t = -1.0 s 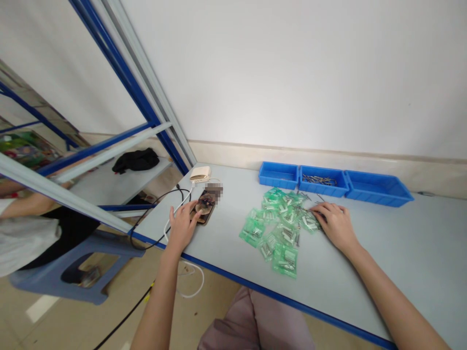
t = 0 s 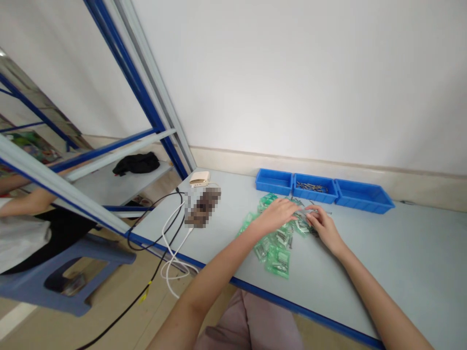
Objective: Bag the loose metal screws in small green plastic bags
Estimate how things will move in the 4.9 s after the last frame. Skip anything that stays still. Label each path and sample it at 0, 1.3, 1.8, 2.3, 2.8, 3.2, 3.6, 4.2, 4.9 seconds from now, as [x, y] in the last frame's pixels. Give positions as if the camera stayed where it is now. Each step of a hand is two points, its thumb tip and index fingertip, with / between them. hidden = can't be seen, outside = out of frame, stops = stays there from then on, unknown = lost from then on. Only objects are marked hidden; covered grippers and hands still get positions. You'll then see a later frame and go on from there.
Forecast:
right hand: [307, 214]/[305, 211] [307, 215]/[306, 219] [307, 216]/[305, 218] [307, 216]/[306, 222] [306, 216]/[306, 223] [305, 217]/[305, 221] [305, 218]/[305, 218] [307, 215]/[304, 221] [305, 216]/[303, 215]

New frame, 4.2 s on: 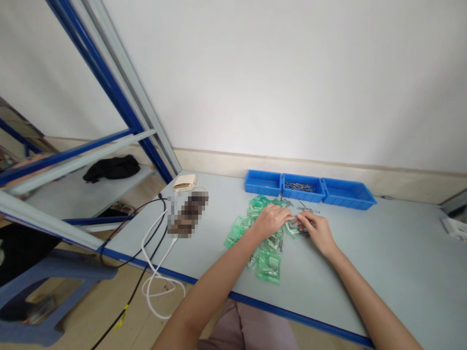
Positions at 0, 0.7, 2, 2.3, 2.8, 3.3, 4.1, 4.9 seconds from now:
metal screw: [295, 217] [293, 215] [286, 207] [287, 210] [294, 216] [294, 217] [295, 218] [298, 214]
left hand: [293, 219]/[288, 218] [291, 215]/[286, 217] [287, 211]/[281, 218] [288, 214]/[282, 219] [293, 219]/[290, 218] [286, 212]/[282, 212] [185, 221]/[183, 214] [292, 217]/[289, 215]
right hand: [297, 217]/[295, 223] [295, 218]/[293, 217] [308, 219]/[306, 219] [307, 221]/[306, 221] [297, 215]/[299, 216] [297, 219]/[296, 222] [297, 219]/[296, 223] [299, 215]/[299, 225]

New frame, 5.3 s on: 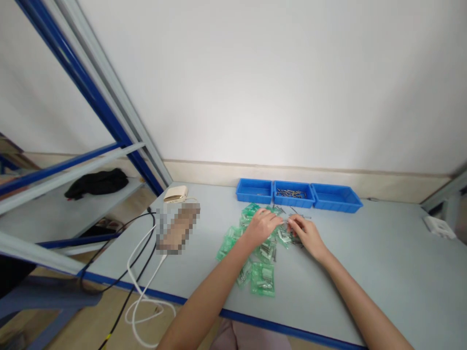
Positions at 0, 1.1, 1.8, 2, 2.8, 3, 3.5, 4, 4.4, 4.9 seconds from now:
metal screw: [287, 222] [284, 223] [288, 222] [289, 220] [284, 220] [284, 211] [278, 216] [283, 217] stops
left hand: [281, 223]/[279, 224] [283, 224]/[279, 225] [287, 228]/[284, 225] [289, 231]/[285, 225] [281, 219]/[277, 226] [277, 216]/[276, 217] [272, 221]/[274, 218] [278, 223]/[277, 220] stops
right hand: [287, 222]/[287, 229] [287, 226]/[285, 225] [288, 224]/[288, 229] [290, 219]/[289, 225] [285, 224]/[284, 230] [286, 205]/[286, 219] [283, 219]/[283, 218] [283, 217]/[283, 220] [283, 220]/[283, 220] [283, 218]/[285, 226]

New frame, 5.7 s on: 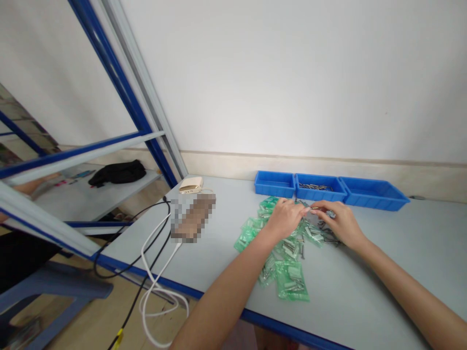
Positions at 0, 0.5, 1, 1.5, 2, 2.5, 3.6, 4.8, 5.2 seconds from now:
metal screw: [310, 208] [310, 207] [310, 205] [319, 173] hidden hidden hidden hidden hidden
left hand: [307, 210]/[303, 216] [306, 209]/[302, 215] [306, 209]/[302, 214] [241, 199]/[242, 197] [184, 246]/[183, 231] [180, 252]/[181, 236] [181, 255]/[180, 230] [188, 252]/[187, 234] [188, 256]/[188, 236]
right hand: [313, 209]/[309, 210] [312, 210]/[309, 209] [312, 209]/[311, 214] [319, 175]/[320, 185] [328, 211]/[323, 201] [325, 215]/[318, 210] [328, 228]/[323, 225] stops

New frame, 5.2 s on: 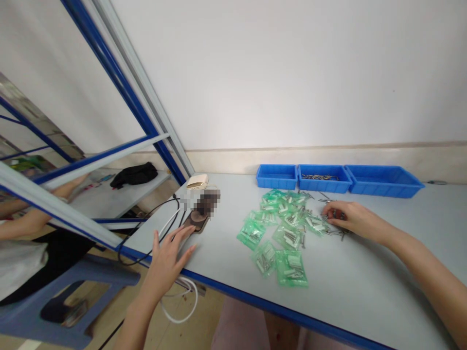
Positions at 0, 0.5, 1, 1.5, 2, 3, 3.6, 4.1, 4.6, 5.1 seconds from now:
metal screw: hidden hidden hidden hidden hidden hidden hidden [319, 205] [299, 217] [301, 217]
left hand: [194, 246]/[194, 228] [196, 245]/[195, 228] [197, 243]/[197, 225] [204, 235]/[203, 220] [192, 226]/[191, 214] [281, 203]/[283, 199] [277, 208]/[277, 208] [296, 217]/[296, 208] [297, 218]/[292, 218] [299, 220]/[293, 218]
right hand: [330, 220]/[324, 218] [338, 222]/[338, 222] [338, 222]/[336, 224] [338, 221]/[336, 224] [338, 220]/[332, 221] [331, 211]/[323, 211] [315, 214]/[315, 216] [321, 204]/[321, 208] [301, 219]/[300, 220] [303, 218]/[302, 219]

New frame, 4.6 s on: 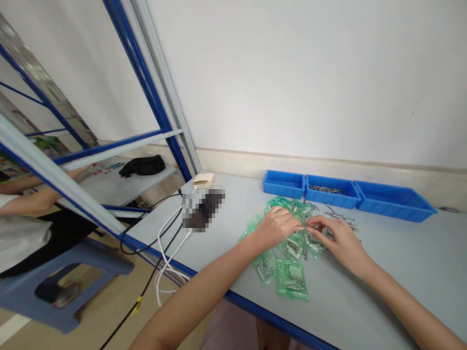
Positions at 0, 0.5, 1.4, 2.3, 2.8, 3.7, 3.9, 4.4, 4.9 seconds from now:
metal screw: [305, 227] [307, 227] [303, 227] [302, 223] [331, 184] hidden hidden hidden hidden
metal screw: hidden hidden hidden hidden hidden hidden hidden [323, 225] [301, 224]
left hand: [303, 228]/[297, 228] [305, 230]/[298, 227] [305, 229]/[297, 228] [301, 223]/[296, 225] [281, 199]/[281, 212] [287, 208]/[281, 220] [287, 209]/[281, 221] [291, 218]/[291, 217] [297, 224]/[294, 220]
right hand: [307, 229]/[305, 230] [310, 229]/[308, 229] [309, 230]/[305, 228] [306, 227]/[300, 224] [329, 184]/[327, 185] [327, 233]/[323, 233] [326, 231]/[320, 232] [328, 227]/[325, 228] [304, 226]/[299, 228]

